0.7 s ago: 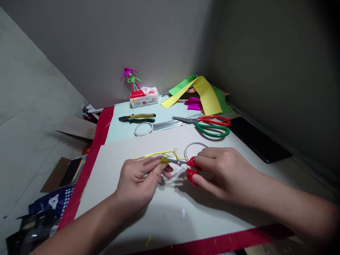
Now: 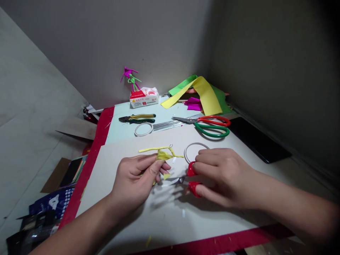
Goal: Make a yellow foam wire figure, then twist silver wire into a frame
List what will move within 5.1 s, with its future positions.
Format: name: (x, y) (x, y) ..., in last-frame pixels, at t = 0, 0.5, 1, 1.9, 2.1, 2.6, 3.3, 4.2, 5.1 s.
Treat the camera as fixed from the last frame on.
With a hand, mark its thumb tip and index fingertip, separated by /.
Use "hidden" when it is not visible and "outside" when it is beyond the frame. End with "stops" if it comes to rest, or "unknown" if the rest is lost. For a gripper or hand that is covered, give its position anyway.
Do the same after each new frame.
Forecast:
yellow foam wire figure: (163, 155) (162, 156) (178, 172) (158, 153) (156, 152) stops
small red-handled scissors: (184, 179) (193, 153) (202, 150) (186, 164) (185, 164) (186, 162) (184, 160) stops
left hand: (163, 161)/(170, 171) (156, 167)/(166, 158) (164, 182)/(181, 167) (157, 161)/(163, 166) (156, 159)/(161, 168) (155, 156)/(160, 165) (155, 157)/(163, 161) (155, 156)/(162, 161) (157, 155)/(163, 164)
right hand: (193, 183)/(200, 182) (197, 166)/(205, 170) (193, 159)/(187, 144) (196, 175)/(202, 176) (195, 174)/(199, 173) (196, 173)/(204, 174) (196, 166)/(205, 168) (197, 164)/(205, 168) (194, 165)/(202, 168)

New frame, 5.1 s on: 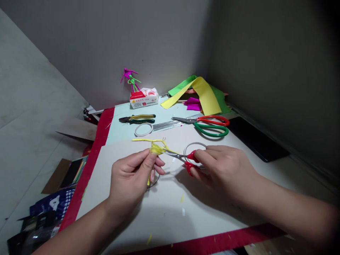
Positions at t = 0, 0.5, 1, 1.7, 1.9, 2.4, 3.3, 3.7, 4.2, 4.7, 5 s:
yellow foam wire figure: (156, 149) (157, 149) (157, 149) (158, 150) (157, 150) (159, 151) (161, 153) (163, 155) (164, 155) (160, 149) (168, 157)
small red-handled scissors: (183, 158) (183, 158) (183, 158) (181, 161) (181, 162) (181, 163) (181, 163) (180, 162) (180, 161) (195, 154) (202, 154)
left hand: (157, 154)/(163, 163) (158, 155)/(163, 162) (158, 155)/(163, 163) (158, 157)/(164, 164) (158, 157)/(164, 164) (159, 158)/(165, 164) (161, 160)/(166, 166) (161, 160)/(167, 168) (162, 161)/(168, 169) (158, 156)/(164, 164) (165, 163)/(171, 171)
right hand: (194, 164)/(201, 166) (194, 163)/(202, 166) (193, 165)/(198, 165) (192, 167)/(195, 168) (192, 169)/(196, 170) (190, 170)/(198, 173) (190, 170)/(197, 174) (190, 170)/(196, 173) (190, 168)/(197, 173) (193, 160)/(191, 161) (185, 162)/(184, 150)

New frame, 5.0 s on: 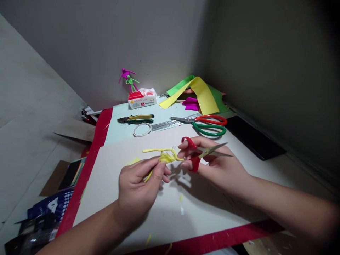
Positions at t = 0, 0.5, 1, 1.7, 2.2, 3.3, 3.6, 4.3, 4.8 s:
yellow foam wire figure: (166, 157) (172, 146) (174, 146) (169, 158) (162, 155) (160, 166) stops
small red-handled scissors: (200, 154) (198, 148) (193, 153) (188, 167) (188, 159) (180, 169) stops
left hand: (164, 163)/(170, 171) (163, 161)/(174, 170) (170, 166)/(169, 156) (169, 161)/(172, 159) (159, 155)/(162, 154) (160, 165)/(170, 161) (159, 165)/(168, 163) (157, 167)/(167, 164) (157, 166)/(167, 164)
right hand: (183, 162)/(182, 150) (184, 156)/(187, 148) (179, 169)/(185, 154) (171, 182)/(180, 168) (186, 169)/(183, 165) (189, 176)/(195, 175) (189, 176)/(195, 176) (187, 174)/(193, 176) (186, 172)/(192, 175)

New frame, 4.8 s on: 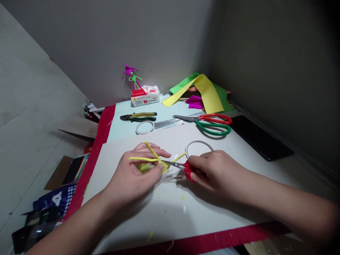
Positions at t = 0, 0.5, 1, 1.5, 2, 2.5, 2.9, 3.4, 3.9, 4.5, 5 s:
yellow foam wire figure: (163, 165) (163, 165) (162, 166) (162, 165) (171, 170) (176, 175) (172, 172) (178, 152) (173, 158) (180, 167) (177, 164)
small red-handled scissors: (182, 167) (183, 167) (183, 173) (183, 170) (221, 146) (189, 162) (197, 141) (194, 145) (191, 150) (188, 154) (193, 154)
left hand: (160, 164)/(171, 162) (162, 164)/(172, 163) (161, 167)/(173, 164) (161, 165)/(170, 167) (170, 171)/(180, 170) (174, 178)/(183, 186) (171, 174)/(180, 181) (155, 158)/(160, 136) (177, 168)/(178, 185) (179, 177)/(177, 195) (179, 172)/(177, 189)
right hand: (189, 171)/(195, 174) (191, 175)/(197, 176) (192, 181)/(198, 183) (194, 180)/(200, 182) (193, 159)/(199, 136) (182, 171)/(187, 159) (187, 150)/(193, 152) (193, 155)/(201, 144) (189, 158)/(195, 150) (190, 166)/(194, 153) (190, 164)/(194, 151)

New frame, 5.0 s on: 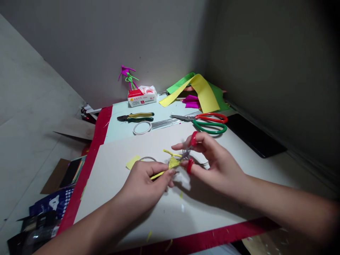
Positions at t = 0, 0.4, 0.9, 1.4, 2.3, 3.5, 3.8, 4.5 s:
small red-handled scissors: (189, 152) (194, 142) (190, 146) (208, 135) (207, 134) (189, 146) (212, 140) (197, 173)
left hand: (175, 170)/(174, 187) (174, 166)/(176, 179) (175, 169)/(179, 182) (177, 168)/(180, 184) (176, 169)/(179, 185) (179, 169)/(185, 182) (176, 169)/(181, 183) (177, 169)/(179, 181)
right hand: (186, 163)/(189, 149) (187, 154)/(195, 143) (184, 160)/(191, 149) (190, 149)/(198, 139) (190, 145)/(198, 138) (186, 160)/(189, 150) (194, 151)/(205, 142) (195, 168)/(194, 166)

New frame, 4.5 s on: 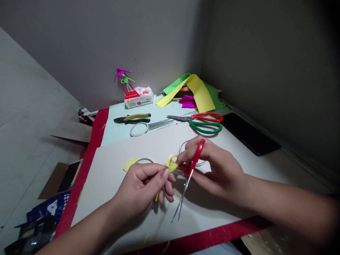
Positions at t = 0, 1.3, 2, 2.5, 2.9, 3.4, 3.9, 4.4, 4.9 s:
yellow foam wire figure: (171, 165) (155, 153) (155, 153) (154, 152) (151, 147) (168, 162) (171, 164) (171, 161) (169, 160)
small red-handled scissors: (190, 174) (182, 162) (181, 161) (180, 159) (175, 183) (177, 170) stops
left hand: (171, 170)/(174, 183) (153, 160)/(159, 171) (153, 160)/(160, 172) (152, 160)/(160, 170) (149, 156)/(156, 164) (159, 173)/(166, 175) (174, 176)/(172, 192) (176, 170)/(178, 182) (172, 169)/(171, 189)
right hand: (188, 169)/(187, 167) (191, 171)/(199, 170) (190, 171)/(200, 173) (187, 168)/(195, 172) (187, 175)/(187, 174) (180, 157)/(184, 172) (176, 165)/(181, 170) (176, 164)/(179, 164) (180, 164)/(173, 158)

